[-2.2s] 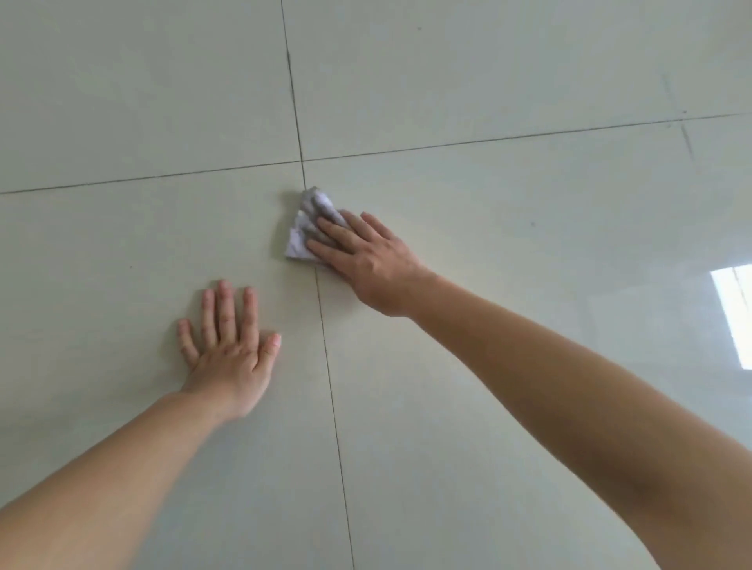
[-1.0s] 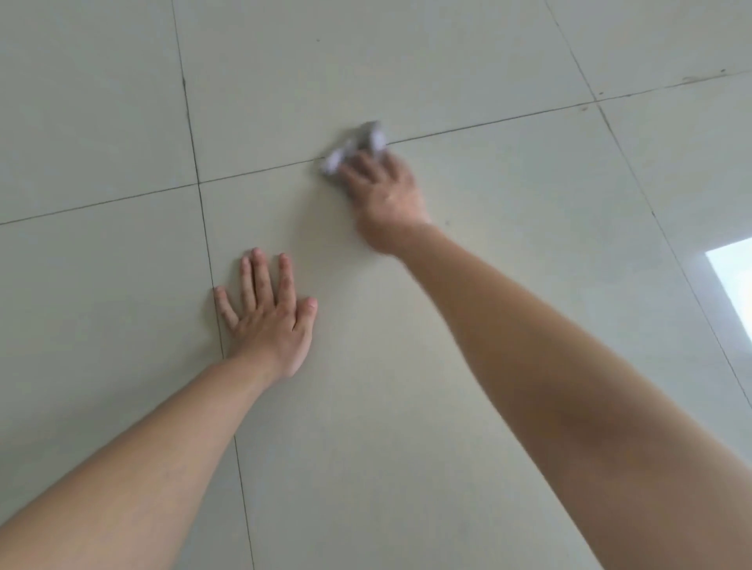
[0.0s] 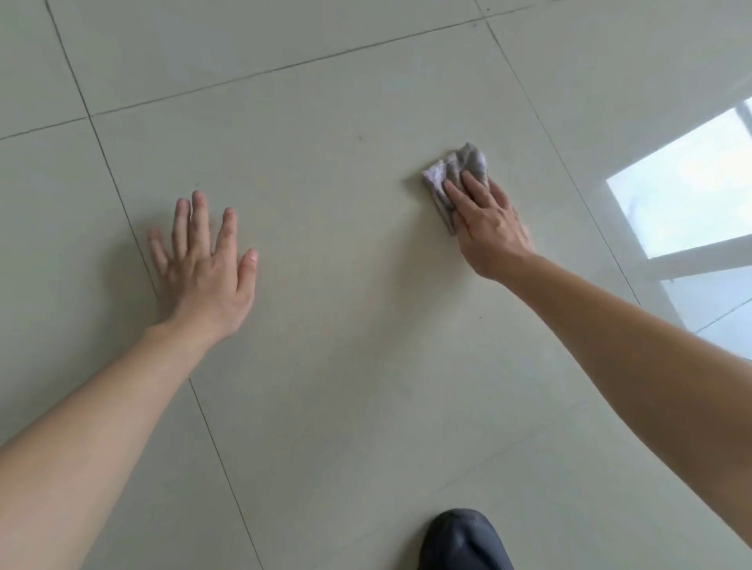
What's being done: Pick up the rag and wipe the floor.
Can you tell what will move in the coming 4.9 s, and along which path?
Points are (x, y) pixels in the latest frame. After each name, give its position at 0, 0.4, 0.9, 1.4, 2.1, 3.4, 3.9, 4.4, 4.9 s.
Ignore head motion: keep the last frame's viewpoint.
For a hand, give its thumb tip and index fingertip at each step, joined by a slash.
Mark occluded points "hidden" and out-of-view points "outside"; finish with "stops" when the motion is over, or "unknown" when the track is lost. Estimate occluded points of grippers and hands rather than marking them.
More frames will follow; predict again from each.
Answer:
small grey rag: (454, 180) (392, 331) (387, 421) (491, 376) (571, 284) (415, 136) (476, 75) (559, 44) (415, 38)
left hand: (251, 251)/(225, 212) (303, 311)/(284, 278) (321, 340)/(298, 298) (347, 332)/(321, 290) (419, 247)/(398, 204) (354, 218)/(315, 178) (355, 216)/(317, 179) (360, 212)/(322, 167) (355, 216)/(311, 181)
right hand: (453, 210)/(445, 179) (423, 375)/(393, 345) (418, 477)/(386, 444) (486, 432)/(479, 386) (541, 320)/(556, 285) (415, 185)/(406, 153) (457, 112)/(458, 89) (536, 61)/(542, 48) (417, 74)/(403, 50)

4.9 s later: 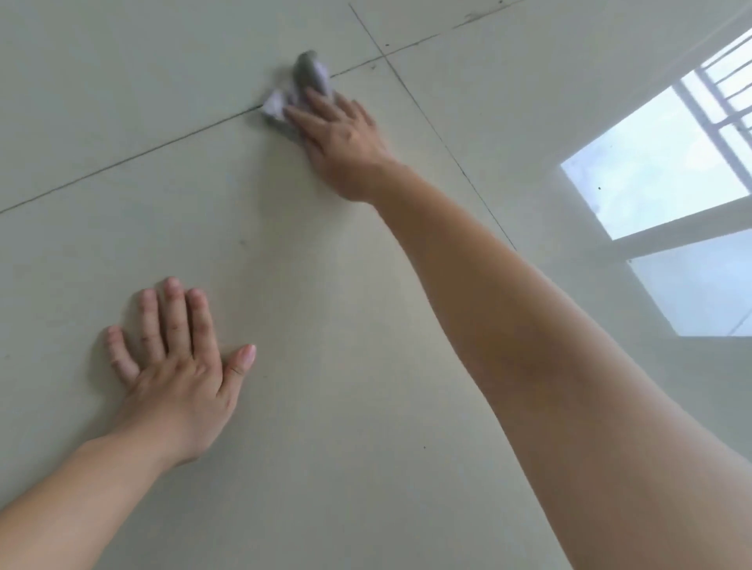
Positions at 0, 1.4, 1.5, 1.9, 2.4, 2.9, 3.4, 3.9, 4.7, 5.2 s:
small grey rag: (297, 93) (292, 443) (262, 372) (99, 480) hidden hidden hidden hidden hidden hidden
left hand: (247, 343)/(189, 296) (99, 508)/(64, 453) (43, 535)/(9, 479) outside unknown
right hand: (307, 138)/(287, 107) (323, 509)/(292, 459) (278, 432)/(256, 378) (147, 474)/(93, 485) unknown

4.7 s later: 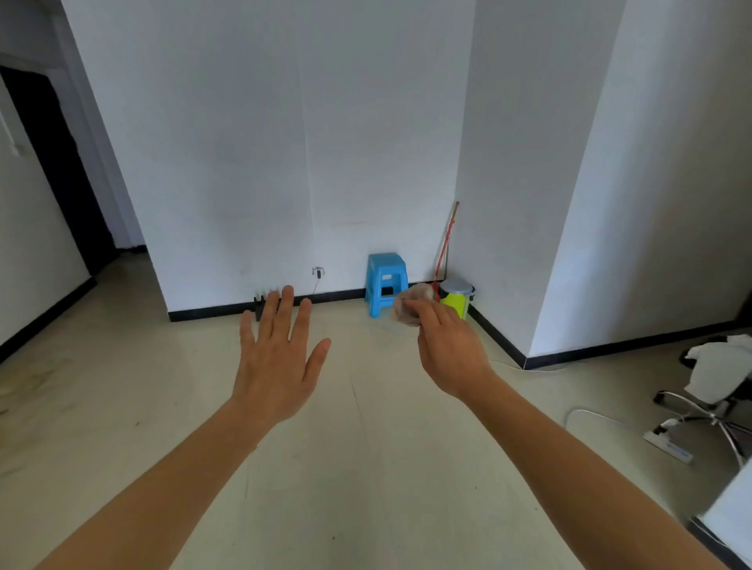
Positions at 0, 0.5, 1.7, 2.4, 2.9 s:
small grey rag: (414, 303) (420, 230) (406, 189) (397, 202) (393, 231)
left hand: (322, 339)/(301, 307) (376, 232)/(366, 221) (381, 191)/(378, 188) (378, 199)/(376, 198) (379, 239)/(377, 238)
right hand: (429, 339)/(414, 310) (428, 247)/(423, 233) (409, 195)/(408, 190) (398, 203)/(398, 201) (394, 232)/(394, 231)

